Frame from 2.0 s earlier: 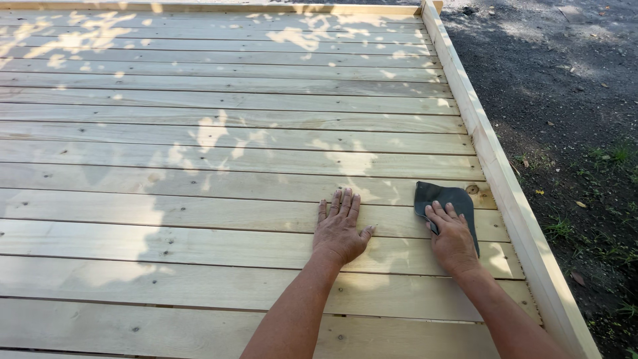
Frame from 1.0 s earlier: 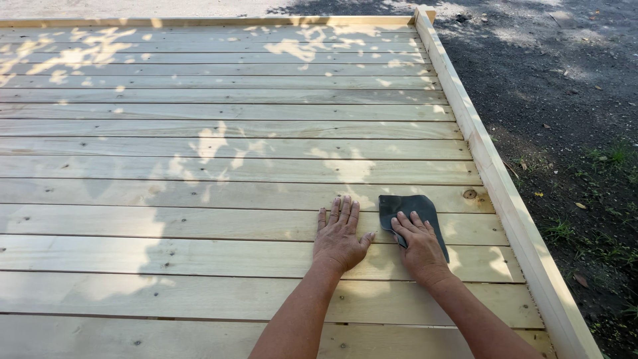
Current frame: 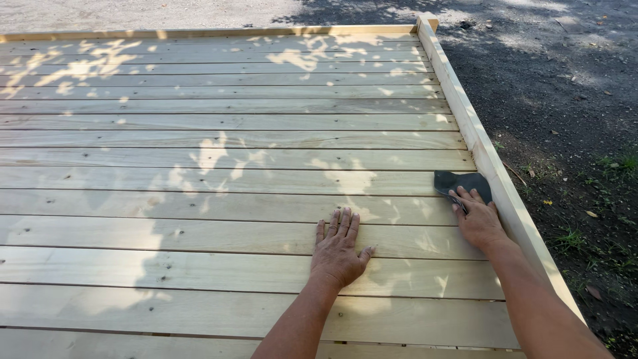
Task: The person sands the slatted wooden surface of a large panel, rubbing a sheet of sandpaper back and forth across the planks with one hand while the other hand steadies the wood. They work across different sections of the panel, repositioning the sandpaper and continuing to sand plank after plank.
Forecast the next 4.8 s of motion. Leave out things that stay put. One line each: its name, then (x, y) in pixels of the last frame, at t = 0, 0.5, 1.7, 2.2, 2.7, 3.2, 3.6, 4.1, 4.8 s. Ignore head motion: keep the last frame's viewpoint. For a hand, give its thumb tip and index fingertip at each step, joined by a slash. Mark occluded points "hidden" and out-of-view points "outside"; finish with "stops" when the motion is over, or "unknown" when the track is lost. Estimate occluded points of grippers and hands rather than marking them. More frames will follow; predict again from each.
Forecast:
dark gray sandpaper sheet: (463, 189) (459, 183) (466, 205) (445, 145) (496, 281) (464, 195) (519, 344) (479, 235) (477, 246)
left hand: (373, 247)/(356, 214) (386, 241)/(369, 208) (387, 245)/(369, 209) (400, 240)/(379, 203) (400, 237)/(381, 201) (399, 237)/(379, 202) (399, 238)/(380, 202) (389, 241)/(377, 209) (332, 274)/(326, 242)
right hand: (450, 202)/(446, 186) (447, 194)/(444, 179) (460, 221)/(457, 205) (436, 153)/(438, 137) (491, 307)/(485, 284) (455, 208)/(454, 192) outside/(498, 342) (468, 256)/(468, 238) (440, 256)/(448, 231)

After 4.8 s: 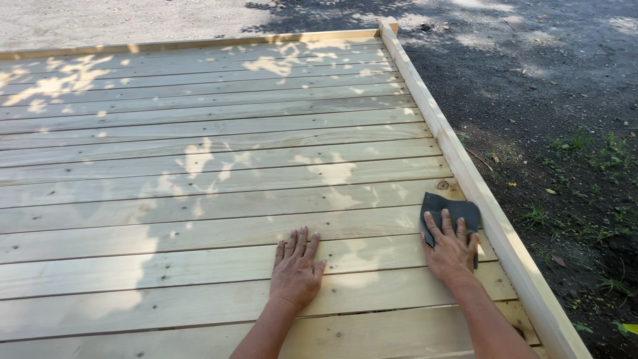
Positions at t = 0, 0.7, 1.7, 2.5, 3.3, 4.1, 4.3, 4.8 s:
dark gray sandpaper sheet: (450, 222) (331, 242) (455, 256) (355, 221) (264, 225) (296, 190) (415, 183) (334, 172)
left hand: (324, 260)/(315, 232) (236, 256)/(213, 235) (217, 256)/(210, 232) (215, 256)/(208, 231) (223, 240)/(212, 215) (214, 238)/(205, 215) stops
right hand: (418, 235)/(423, 212) (312, 267)/(312, 243) (412, 244)/(431, 223) (328, 230)/(338, 208) (250, 245)/(247, 224) (279, 205)/(278, 185) (384, 178)/(392, 162) (316, 180)/(317, 163)

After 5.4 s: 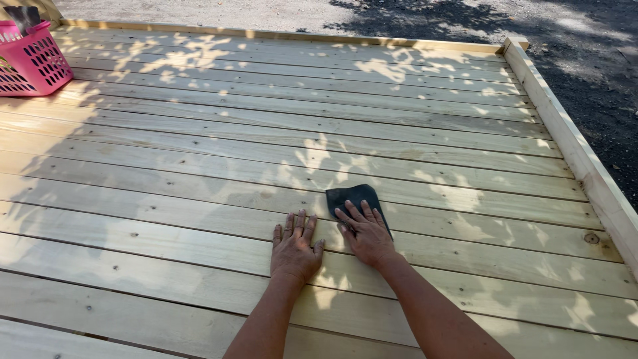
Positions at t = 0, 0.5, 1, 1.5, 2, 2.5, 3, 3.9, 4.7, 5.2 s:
dark gray sandpaper sheet: (357, 209) (423, 235) (397, 234) (383, 201) (416, 179) (430, 211) (414, 230) (381, 226) (347, 209) (344, 227)
left hand: (322, 240)/(313, 214) (345, 233)/(330, 206) (349, 234)/(332, 206) (350, 232)/(333, 205) (350, 233)/(334, 207) (350, 234)/(333, 207) (352, 228)/(337, 200) (345, 217)/(335, 193) (316, 207)/(303, 187) (305, 207)/(285, 189)
right hand: (341, 228)/(337, 208) (404, 253)/(400, 230) (381, 252)/(373, 229) (367, 215)/(362, 197) (395, 186)/(392, 171) (414, 222)/(409, 203) (399, 246)/(391, 225) (368, 248)/(359, 224) (336, 233)/(331, 214) (335, 256)/(322, 232)

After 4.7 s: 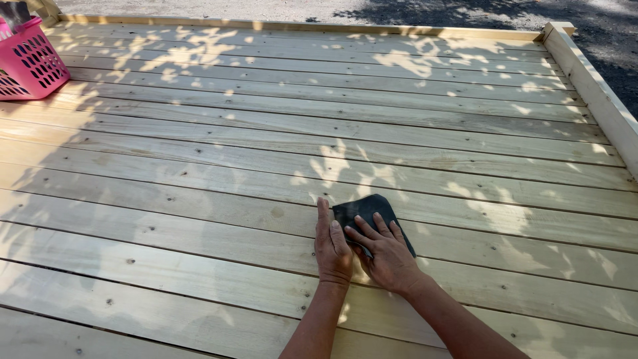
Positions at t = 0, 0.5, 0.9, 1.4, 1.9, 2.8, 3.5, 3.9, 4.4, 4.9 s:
dark gray sandpaper sheet: (369, 223) (366, 245) (343, 194) (346, 192) (332, 216) (287, 202) (287, 246) (261, 173) (241, 182) (234, 218)
left hand: (334, 224)/(319, 199) (322, 224)/(298, 202) (322, 226)/(306, 201) (299, 223)/(281, 198) (296, 215)/(282, 199) (265, 212)/(239, 196) (220, 230)/(208, 207) (216, 230)/(199, 207) (214, 232)/(195, 212) (178, 226)/(171, 203)
right hand: (356, 251)/(350, 228) (355, 278)/(340, 250) (326, 215)/(319, 194) (331, 209)/(323, 190) (319, 245)/(310, 219) (277, 231)/(265, 204) (278, 275)/(267, 251) (239, 187)/(239, 168) (224, 196)/(220, 180) (227, 241)/(216, 227)

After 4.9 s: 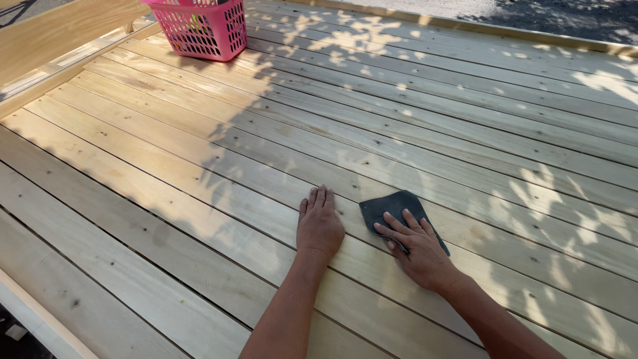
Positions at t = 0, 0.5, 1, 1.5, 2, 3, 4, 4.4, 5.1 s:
dark gray sandpaper sheet: (399, 221) (382, 204) (377, 191) (380, 193) (378, 196) (409, 191) (361, 227) (348, 187) (401, 248)
left hand: (337, 214)/(332, 189) (333, 209)/(321, 184) (334, 209)/(322, 184) (334, 208)/(321, 183) (335, 210)/(322, 184) (333, 208)/(322, 183) (313, 193)/(310, 177) (316, 192)/(314, 177) (391, 232)/(387, 221)
right hand: (388, 243)/(375, 225) (366, 223)/(357, 204) (361, 208)/(352, 188) (363, 213)/(357, 191) (365, 215)/(354, 196) (387, 209)/(384, 185) (345, 257)/(338, 228) (327, 215)/(326, 185) (433, 227)/(415, 230)

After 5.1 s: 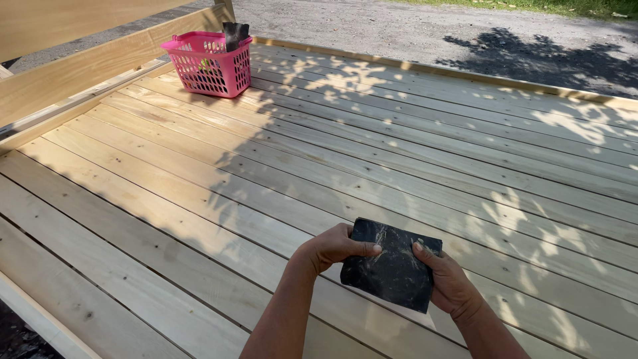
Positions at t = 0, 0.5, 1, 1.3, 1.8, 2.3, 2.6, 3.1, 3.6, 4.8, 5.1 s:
dark gray sandpaper sheet: (391, 263) (345, 269) (308, 229) (298, 221) (286, 255) (279, 276) (251, 223) (300, 237) (318, 260) (288, 278) (265, 268)
left hand: (381, 248)/(378, 239) (365, 299)/(365, 262) (331, 244)/(328, 215) (322, 231)/(318, 207) (310, 270)/(310, 244) (304, 290)/(303, 259) (278, 223)/(273, 203) (322, 244)/(323, 221) (340, 274)/(342, 246) (312, 293)/(310, 259) (292, 276)/(284, 246)
right hand: (418, 244)/(402, 248) (392, 261)/(397, 237) (393, 259)/(397, 235) (371, 257)/(390, 231) (365, 248)/(379, 221) (365, 249)/(379, 222) (367, 246)/(380, 221) (369, 244)/(380, 221) (370, 244)/(378, 221) (364, 252)/(374, 226) (344, 276)/(354, 244)

